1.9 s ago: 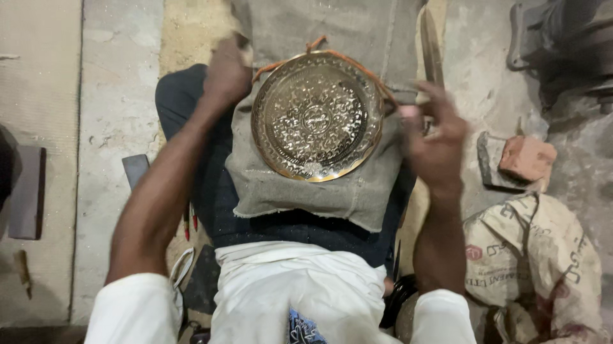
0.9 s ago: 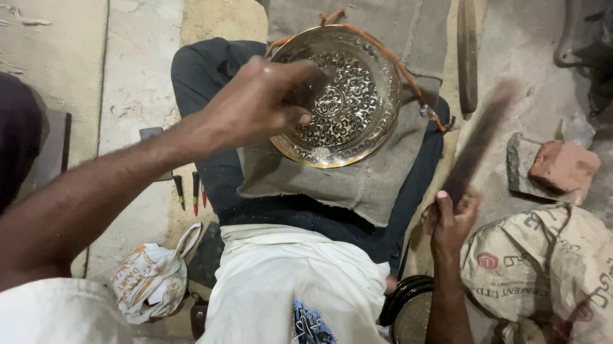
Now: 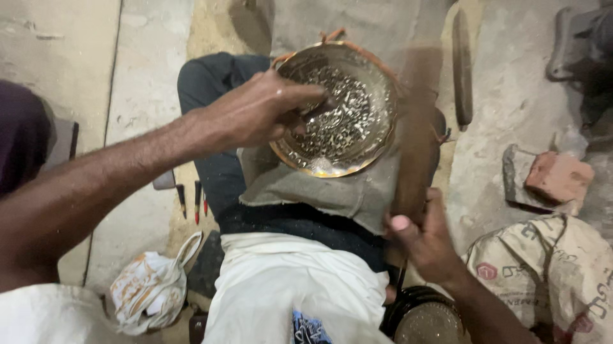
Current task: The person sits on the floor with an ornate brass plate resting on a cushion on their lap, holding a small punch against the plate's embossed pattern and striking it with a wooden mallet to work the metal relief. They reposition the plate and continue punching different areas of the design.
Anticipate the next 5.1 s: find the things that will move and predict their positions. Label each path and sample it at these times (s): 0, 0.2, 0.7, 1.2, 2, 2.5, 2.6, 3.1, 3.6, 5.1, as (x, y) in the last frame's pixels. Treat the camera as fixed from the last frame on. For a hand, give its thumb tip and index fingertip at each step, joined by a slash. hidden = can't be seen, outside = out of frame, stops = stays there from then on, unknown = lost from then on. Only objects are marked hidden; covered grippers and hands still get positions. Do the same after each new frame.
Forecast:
ornate brass plate: (331, 110) (331, 110) (331, 110) (331, 110) (296, 120) (291, 131) (286, 134) (307, 123) (525, 104) (479, 156)
small dark metal punch: (320, 103) (327, 88) (319, 94) (268, 42) (183, 50) (183, 53) (179, 54) (194, 43) (230, 31) outside
wooden bar mallet: (414, 153) (411, 154) (375, 153) (309, 201) (296, 209) stops
left hand: (302, 116)/(328, 101) (318, 103)/(341, 90) (306, 115)/(331, 96) (284, 73)/(291, 45) (209, 52)/(204, 50) (215, 54)/(218, 45) (209, 57)/(213, 44) (229, 38)/(219, 26) (253, 27)/(236, 28) outside
right hand: (403, 212)/(409, 191) (408, 195)/(415, 172) (384, 201)/(391, 181) (341, 237)/(351, 219) (275, 62)/(283, 54) (288, 42)/(297, 42) (300, 17)/outside (291, 61)/(299, 57) (598, 99)/(609, 98) (447, 235)/(444, 217)

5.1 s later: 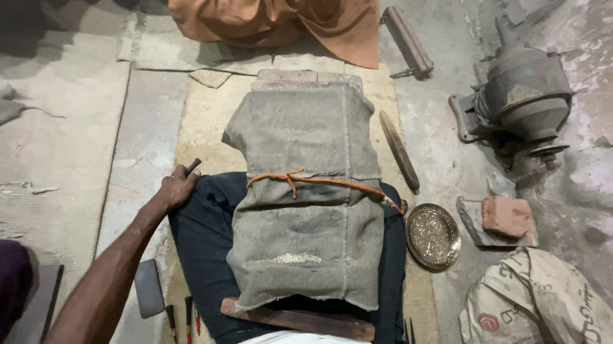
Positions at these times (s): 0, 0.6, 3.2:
ornate brass plate: hidden (455, 253) (353, 219)
small dark metal punch: (192, 167) (193, 191) (241, 184)
left hand: (219, 155)/(200, 160) (220, 178)/(195, 168) (267, 173)/(263, 165)
right hand: (446, 339)/(436, 316) (495, 247)/(488, 233) unknown

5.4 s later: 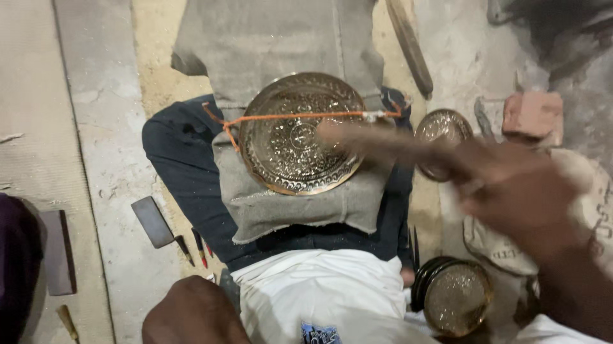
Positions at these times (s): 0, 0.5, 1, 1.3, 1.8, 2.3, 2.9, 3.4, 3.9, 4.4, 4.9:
small dark metal punch: hidden hidden hidden (113, 150) (167, 116) (175, 128) (229, 153) (224, 119) (225, 98) (287, 138) (309, 139)
wooden bar mallet: (407, 151) (348, 151) (365, 143) (410, 149) (350, 143) (367, 196) (379, 190) (425, 88) (459, 44) (470, 77) (392, 104)
orange cord: (306, 116) (306, 116) (306, 116) (306, 116) (306, 116) (306, 116) (321, 144) (318, 130) (312, 86) (305, 71) (305, 71)
right hand: (438, 184)/(417, 162) (387, 180)/(384, 149) (387, 184)/(389, 152) (411, 184)/(419, 150) (376, 183)/(387, 146) (398, 201)/(394, 166) (427, 192)/(411, 159) (397, 149)/(401, 113) (415, 97)/(426, 82) (415, 120)/(439, 104) (420, 140)/(419, 104)

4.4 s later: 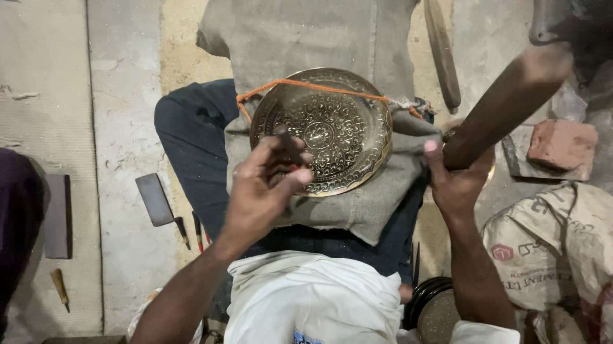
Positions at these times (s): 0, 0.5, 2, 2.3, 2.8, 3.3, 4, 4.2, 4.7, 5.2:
small dark metal punch: (286, 145) (311, 150) (308, 144) (311, 144) (308, 157) (310, 147) (308, 145) (311, 146) (317, 138) (316, 140)
wooden bar mallet: (503, 107) (408, 126) (401, 107) (396, 128) (391, 155) (397, 96) (390, 93) (393, 105) (399, 125) (423, 76)
left hand: (304, 174)/(301, 150) (308, 168)/(311, 140) (302, 163)/(304, 132) (298, 164)/(307, 134) (299, 171)/(311, 138) (314, 163)/(314, 143) (308, 163)/(310, 140) (309, 163)/(313, 141) (313, 159)/(314, 130) (306, 161)/(313, 134)
right hand: (432, 143)/(461, 129) (433, 166)/(438, 127) (444, 148)/(430, 112) (448, 151)/(439, 122) (450, 179)/(442, 141) (438, 141)/(433, 94) (450, 140)/(434, 110) (449, 147)/(438, 112) (433, 170)/(430, 121) (421, 150)/(416, 106)

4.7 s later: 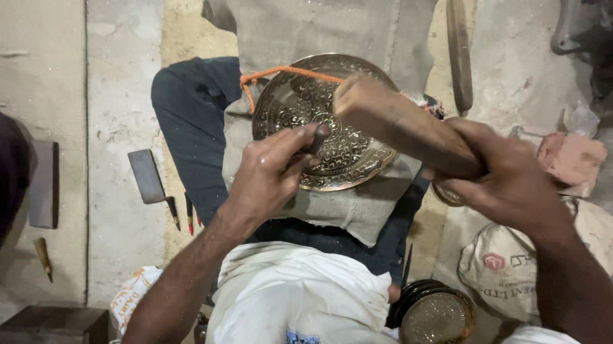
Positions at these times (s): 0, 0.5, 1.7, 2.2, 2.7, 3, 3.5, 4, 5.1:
wooden bar mallet: (409, 129) (441, 79) (456, 105) (391, 152) (423, 108) (497, 90) (478, 95) (425, 118) (365, 113)
left hand: (313, 158)/(317, 127) (306, 159)/(317, 131) (312, 161)/(324, 128) (314, 165)/(324, 138) (314, 158)/(326, 124) (310, 162)/(322, 129) (309, 161)/(324, 131) (310, 162)/(326, 132) (293, 158)/(307, 124)
right hand: (439, 181)/(442, 128) (429, 158)/(430, 112) (440, 187)/(447, 149) (430, 192)/(439, 151) (426, 175)/(431, 131) (422, 175)/(443, 128) (420, 175)/(431, 141) (416, 188)/(429, 146) (401, 157)/(414, 120)

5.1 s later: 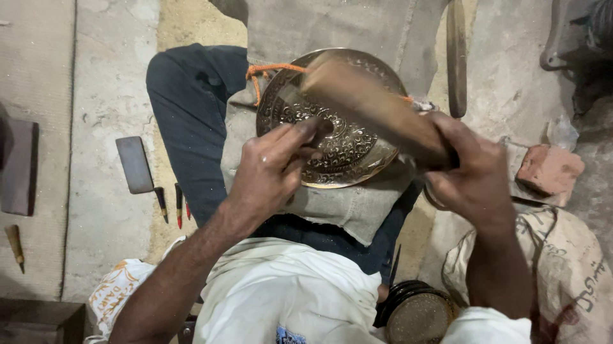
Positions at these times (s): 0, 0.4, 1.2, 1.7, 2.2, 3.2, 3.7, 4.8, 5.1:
small dark metal punch: (323, 131) (320, 131) (312, 144) (340, 135) (341, 134) stops
wooden bar mallet: (378, 110) (428, 69) (363, 128) (410, 129) (467, 98) (463, 91) (449, 101) (377, 119) (423, 106)
left hand: (302, 151)/(320, 117) (303, 152)/(315, 125) (295, 163)/(319, 135) (322, 152)/(343, 128) (318, 154)/(339, 129) (323, 156)/(342, 131) (320, 158)/(339, 130) (313, 155)/(340, 126) (322, 155)/(346, 127)
right hand: (412, 157)/(429, 119) (421, 146)/(418, 103) (428, 180)/(422, 128) (433, 190)/(450, 139) (436, 157)/(449, 116) (439, 162)/(457, 125) (427, 174)/(445, 132) (424, 173)/(436, 139) (428, 181)/(435, 138)

